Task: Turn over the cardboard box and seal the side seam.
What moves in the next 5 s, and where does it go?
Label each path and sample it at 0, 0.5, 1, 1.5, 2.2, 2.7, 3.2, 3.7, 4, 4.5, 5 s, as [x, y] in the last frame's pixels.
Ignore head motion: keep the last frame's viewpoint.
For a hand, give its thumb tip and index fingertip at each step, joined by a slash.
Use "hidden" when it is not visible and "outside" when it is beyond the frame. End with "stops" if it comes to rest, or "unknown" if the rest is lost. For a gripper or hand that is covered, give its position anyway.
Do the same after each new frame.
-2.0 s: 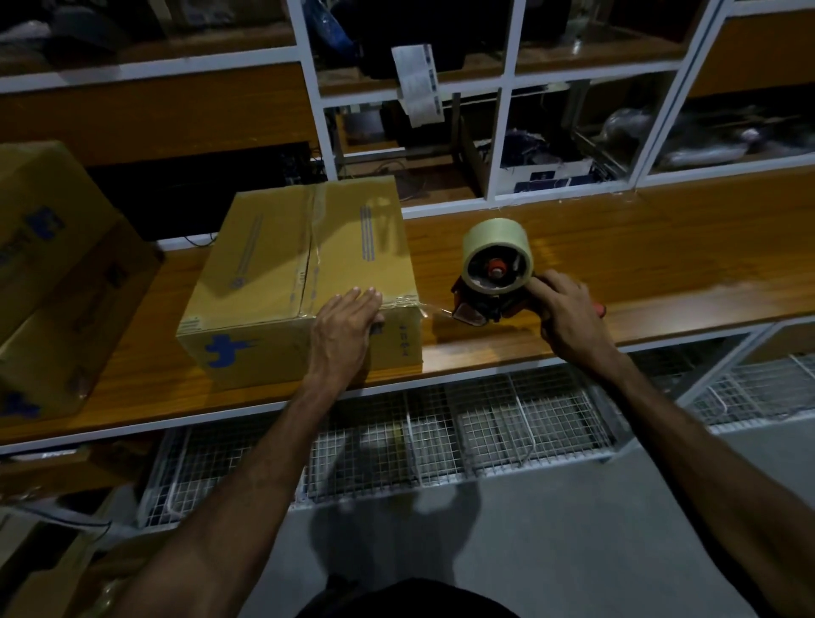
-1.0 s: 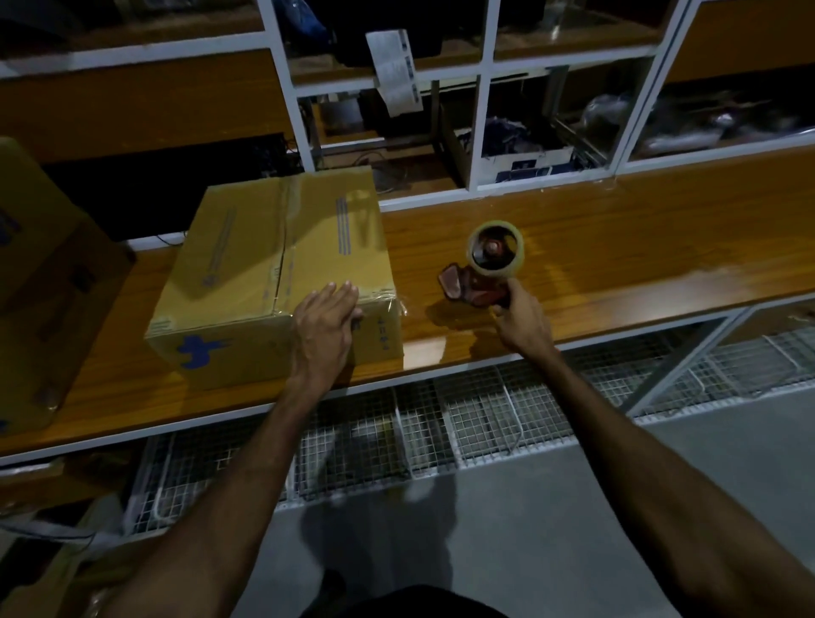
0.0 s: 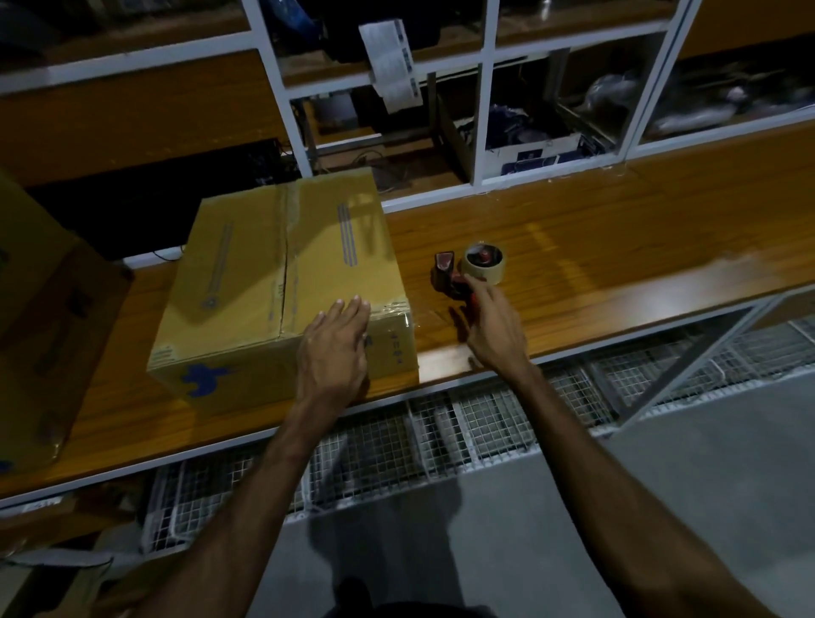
yellow cardboard box: [285, 282] [282, 287] [282, 287] [280, 288] [273, 290] [273, 289] [269, 289] [268, 289] [256, 291] [265, 285] [270, 288]
left hand: [360, 333]/[361, 299] [358, 336]/[361, 299] [355, 342]/[358, 300] [352, 350]/[357, 300] [325, 374]/[342, 331] [143, 376]/[153, 339] [158, 385]/[156, 365] [158, 386]/[158, 372] [231, 345]/[220, 325] [234, 364]/[214, 331] [177, 381]/[165, 368]
right hand: [468, 320]/[470, 278] [422, 350]/[416, 339] [377, 378]/[407, 337] [380, 397]/[405, 352] [377, 314]/[383, 305] [405, 333]/[386, 303] [411, 338]/[390, 304] [430, 347]/[396, 299] [357, 347]/[346, 308] [291, 353]/[301, 316] [290, 366]/[302, 320]

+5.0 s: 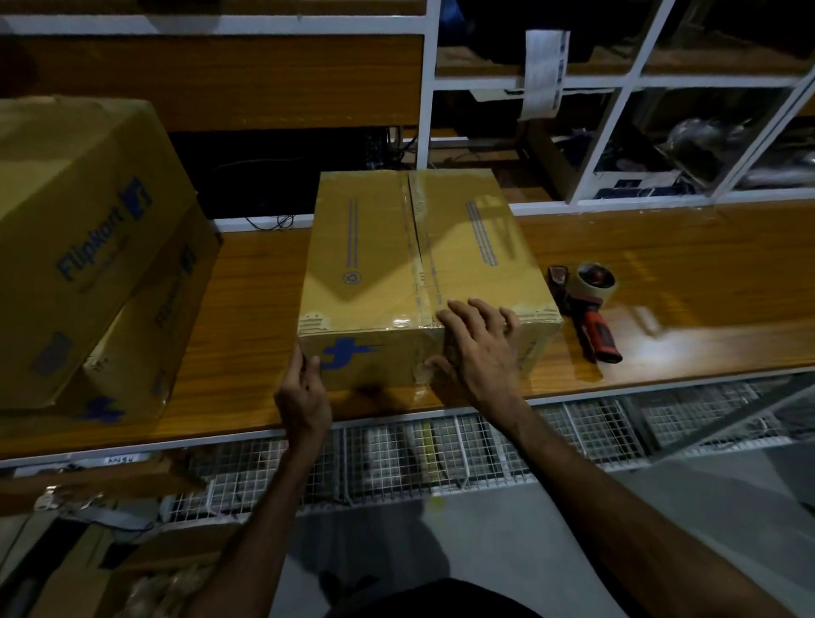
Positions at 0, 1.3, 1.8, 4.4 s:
yellow cardboard box: [420, 275] [376, 293] [361, 292] [413, 274]
left hand: [315, 355]/[296, 340] [357, 396]/[324, 371] [325, 397]/[298, 367] [480, 329]/[473, 311]
right hand: [427, 357]/[446, 313] [405, 414]/[387, 410] [493, 234]/[492, 235] [576, 311]/[581, 297]

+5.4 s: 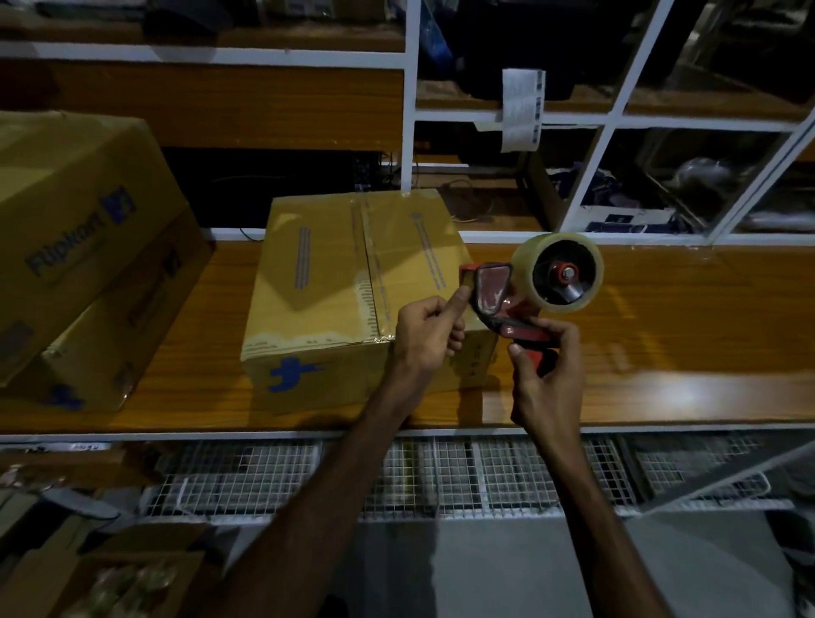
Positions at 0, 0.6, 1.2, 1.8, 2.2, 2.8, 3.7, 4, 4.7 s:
red tape dispenser with tape roll: [535, 296] [526, 282] [491, 269] [289, 280] [337, 263] [349, 290] [350, 292] [353, 292] [529, 284]
left hand: [464, 292]/[461, 327] [427, 327]/[461, 322] [407, 312]/[406, 323] [251, 336]/[246, 344] [202, 351]/[192, 362] [249, 370]/[257, 371] [274, 358]/[271, 337] [272, 359]/[273, 342] [278, 361]/[280, 339]
right hand: [513, 346]/[533, 322] [507, 332]/[527, 310] [482, 324]/[495, 296] [345, 324]/[332, 295] [381, 311]/[374, 284] [391, 330]/[386, 302] [388, 329]/[389, 304] [394, 325]/[391, 301] [531, 321]/[534, 301]

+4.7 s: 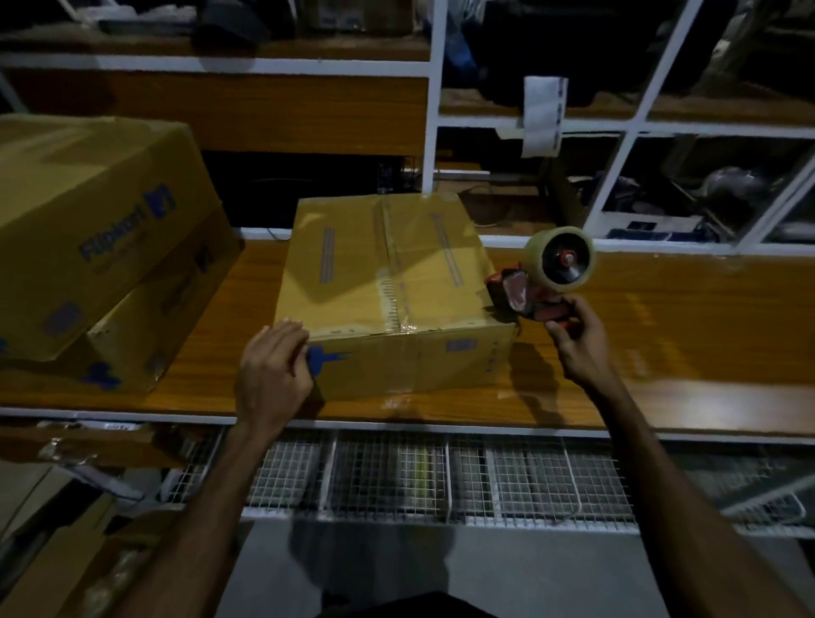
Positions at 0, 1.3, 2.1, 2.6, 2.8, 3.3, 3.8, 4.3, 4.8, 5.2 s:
yellow cardboard box: [388, 291] [386, 291] [397, 286] stops
red tape dispenser with tape roll: [544, 282] [593, 291] [588, 307] [582, 318] [572, 327] [597, 338] [580, 338] [569, 332] stops
left hand: [299, 349]/[301, 329] [480, 329]/[483, 309] [472, 338]/[480, 316] [468, 339]/[481, 316] [469, 339]/[482, 318] [467, 339]/[477, 318] [475, 341]/[481, 318] stops
right hand: [545, 319]/[549, 301] [620, 330]/[620, 307] [638, 342]/[619, 315] [639, 350]/[618, 318] [628, 372]/[604, 326] [645, 378]/[625, 339] [581, 360]/[584, 339] [577, 343]/[588, 327] [523, 351]/[517, 347] [515, 354]/[516, 357]

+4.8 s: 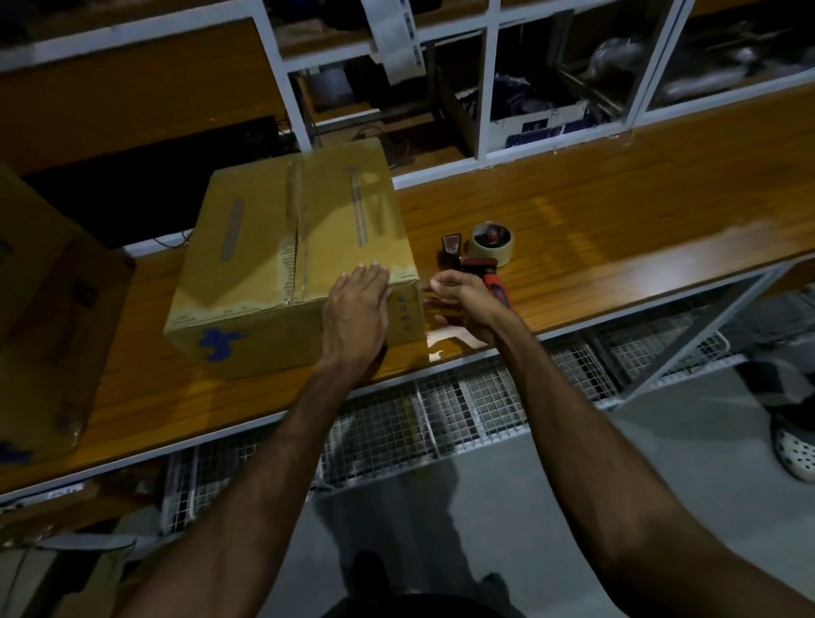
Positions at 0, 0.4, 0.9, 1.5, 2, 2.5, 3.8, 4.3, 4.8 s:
yellow cardboard box: [298, 256] [297, 257] [297, 257] [295, 258] [290, 258] [288, 254] [266, 258] [254, 260] [256, 259]
left hand: [385, 290]/[382, 268] [384, 290]/[381, 268] [382, 292]/[380, 269] [381, 292]/[379, 269] [370, 309]/[376, 267] [371, 317]/[382, 274] [169, 348]/[168, 317] [164, 337]/[172, 325] [166, 340]/[166, 337]
right hand: [432, 289]/[426, 286] [426, 293]/[427, 296] [422, 303]/[428, 309] [410, 295]/[420, 296] [414, 261]/[411, 261] [403, 288]/[403, 274] [261, 305]/[264, 293] [248, 316]/[270, 301] [275, 320]/[273, 300]

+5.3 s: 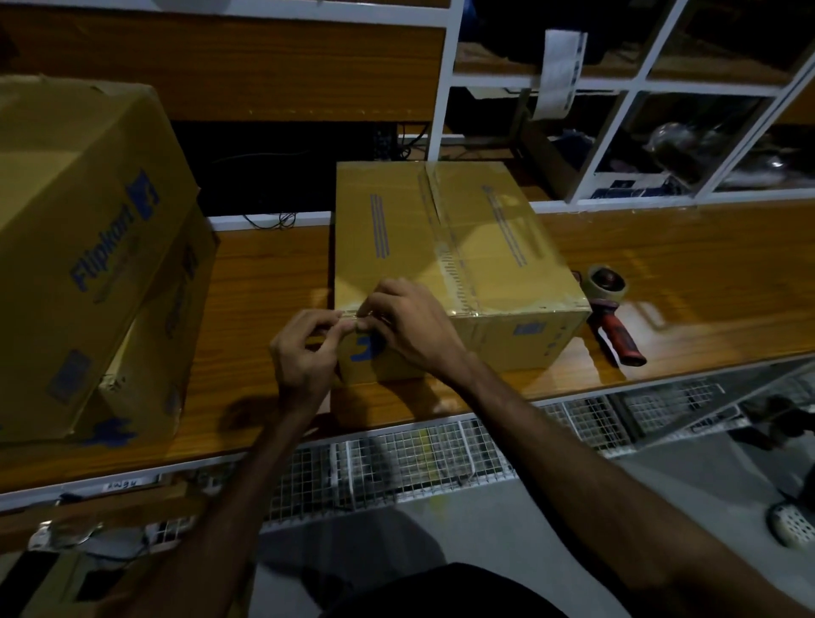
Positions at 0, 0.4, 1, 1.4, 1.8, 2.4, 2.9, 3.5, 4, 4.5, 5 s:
yellow cardboard box: [447, 265] [451, 266] [458, 268] [461, 268] [465, 268] [462, 267] [453, 267] [449, 268] [455, 252] [453, 262] [478, 276]
left hand: [348, 322]/[340, 319] [340, 326]/[339, 325] [340, 327]/[337, 320] [338, 329]/[336, 327] [353, 334]/[334, 321] [404, 322]/[401, 303] [462, 247]/[450, 224] [442, 188]/[423, 169] [457, 283]/[449, 260] [380, 320]/[341, 310] [393, 343]/[348, 344]
right hand: [362, 317]/[368, 314] [466, 321]/[477, 320] [564, 318]/[571, 305] [562, 328]/[577, 287] [553, 325]/[558, 291] [491, 309]/[486, 294] [487, 320]/[483, 308] [483, 289]/[492, 308] [514, 252]/[510, 266] [581, 297]/[561, 307] [599, 311]/[589, 305]

